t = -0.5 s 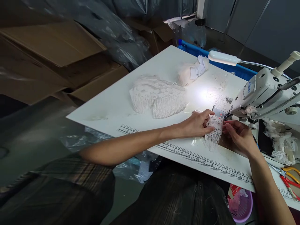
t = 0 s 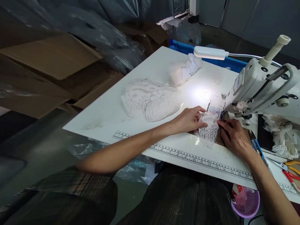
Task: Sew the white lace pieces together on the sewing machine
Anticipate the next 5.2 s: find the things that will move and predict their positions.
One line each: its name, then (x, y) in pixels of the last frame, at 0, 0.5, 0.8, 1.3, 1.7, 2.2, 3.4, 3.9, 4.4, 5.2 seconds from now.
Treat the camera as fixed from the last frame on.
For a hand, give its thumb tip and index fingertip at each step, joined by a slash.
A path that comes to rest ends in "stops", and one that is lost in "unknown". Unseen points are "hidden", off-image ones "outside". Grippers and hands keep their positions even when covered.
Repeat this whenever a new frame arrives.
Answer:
left hand: (208, 126)/(206, 114) (209, 125)/(206, 113) (208, 126)/(207, 114) (206, 125)/(205, 113) (207, 126)/(206, 114) (205, 125)/(205, 114) (216, 126)/(219, 119) (217, 127)/(220, 120) (217, 127)/(219, 119) (217, 127)/(216, 124)
right hand: (222, 129)/(217, 121) (223, 132)/(215, 125) (224, 134)/(215, 128) (224, 131)/(216, 123) (226, 130)/(219, 120) (223, 137)/(213, 132) (222, 133)/(216, 126) (224, 133)/(215, 127) (223, 133)/(215, 127) (223, 132)/(216, 124)

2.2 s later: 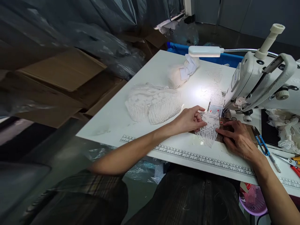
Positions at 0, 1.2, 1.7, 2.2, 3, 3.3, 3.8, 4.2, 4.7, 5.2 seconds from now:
white lace piece: (209, 128) (213, 126) (214, 128) (214, 127) (215, 123) (216, 121) (217, 119) (218, 118) stops
left hand: (206, 124)/(206, 112) (218, 124)/(220, 117) (218, 125)/(221, 117) (218, 125)/(221, 117) (218, 125)/(218, 122) (220, 122)/(219, 117) (221, 122)/(221, 113) (218, 121)/(219, 121) (217, 124)/(215, 127) (218, 126)/(219, 127)
right hand: (225, 135)/(215, 131) (224, 131)/(218, 124) (226, 131)/(217, 125) (225, 130)/(217, 125) (225, 129)/(217, 122) (225, 126)/(219, 119) (233, 124)/(231, 116) (233, 126)/(231, 124) (220, 133)/(220, 124) (224, 128)/(221, 127)

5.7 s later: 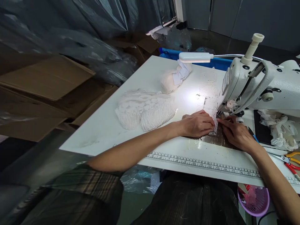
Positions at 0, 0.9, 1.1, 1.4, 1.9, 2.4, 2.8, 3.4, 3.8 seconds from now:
white lace piece: (212, 119) (211, 119) (212, 119) (212, 115) (211, 110) (210, 108) (210, 107) (209, 103) (208, 101)
left hand: (213, 128)/(213, 131) (212, 132)/(210, 133) (211, 135)/(211, 135) (210, 137)/(209, 135) (211, 135)/(210, 130) (211, 134)/(213, 126) (213, 133)/(212, 122) (213, 132)/(214, 118) (214, 129)/(217, 114)
right hand: (223, 126)/(216, 119) (223, 130)/(216, 123) (222, 130)/(216, 123) (222, 131)/(214, 125) (221, 128)/(215, 120) (222, 129)/(214, 122) (221, 128)/(215, 120) (230, 119)/(227, 124) (230, 120)/(229, 120)

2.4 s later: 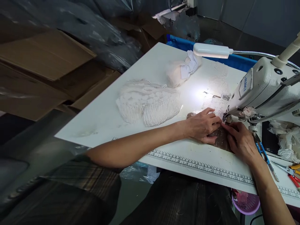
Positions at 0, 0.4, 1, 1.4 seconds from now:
white lace piece: (218, 109) (218, 107) (217, 104) (216, 101)
left hand: (216, 137)/(218, 128) (218, 135)/(218, 124) (218, 134)/(220, 120) (219, 132)/(224, 115)
right hand: (228, 133)/(220, 123) (228, 131)/(221, 122) (239, 124)/(234, 127) (238, 124)/(236, 124)

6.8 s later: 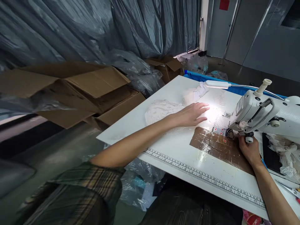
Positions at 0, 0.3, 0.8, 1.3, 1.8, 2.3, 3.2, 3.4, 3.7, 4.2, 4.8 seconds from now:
white lace piece: hidden (173, 122) (173, 121) (210, 134) (216, 146) (221, 162) (218, 148) (214, 145) stops
left hand: (205, 118)/(209, 111) (184, 113)/(179, 114) (179, 117)/(176, 122) (207, 135)/(208, 138) (209, 133)/(206, 132) (215, 150)/(214, 145) (221, 141)/(220, 132) (215, 144)/(213, 130) (210, 141)/(212, 128) stops
right hand: (239, 134)/(240, 138) (239, 134)/(238, 137) (238, 136)/(237, 137) (236, 137)/(234, 134) (229, 140)/(233, 140) (231, 154)/(235, 154) (225, 142)/(224, 140) (226, 139)/(224, 138) (225, 148)/(221, 141) (225, 144)/(220, 136) (225, 154)/(217, 148)

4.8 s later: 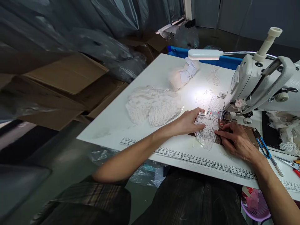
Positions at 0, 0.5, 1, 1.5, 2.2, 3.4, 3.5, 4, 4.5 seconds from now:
white lace piece: (208, 129) (207, 131) (210, 131) (214, 129) (214, 129) (217, 120) (217, 120) (218, 118) (218, 113)
left hand: (205, 126)/(204, 112) (210, 118)/(211, 116) (215, 129)/(217, 122) (217, 124)/(220, 119) (218, 125)/(222, 120) (220, 124)/(220, 118) (221, 123)/(220, 116) (220, 118)/(220, 109) (219, 126)/(216, 125)
right hand: (222, 137)/(213, 133) (222, 136)/(213, 132) (222, 136)/(213, 130) (224, 133)/(217, 126) (224, 131)/(217, 127) (225, 129)/(220, 122) (225, 128)/(221, 121) (235, 124)/(232, 119) (233, 126)/(230, 123)

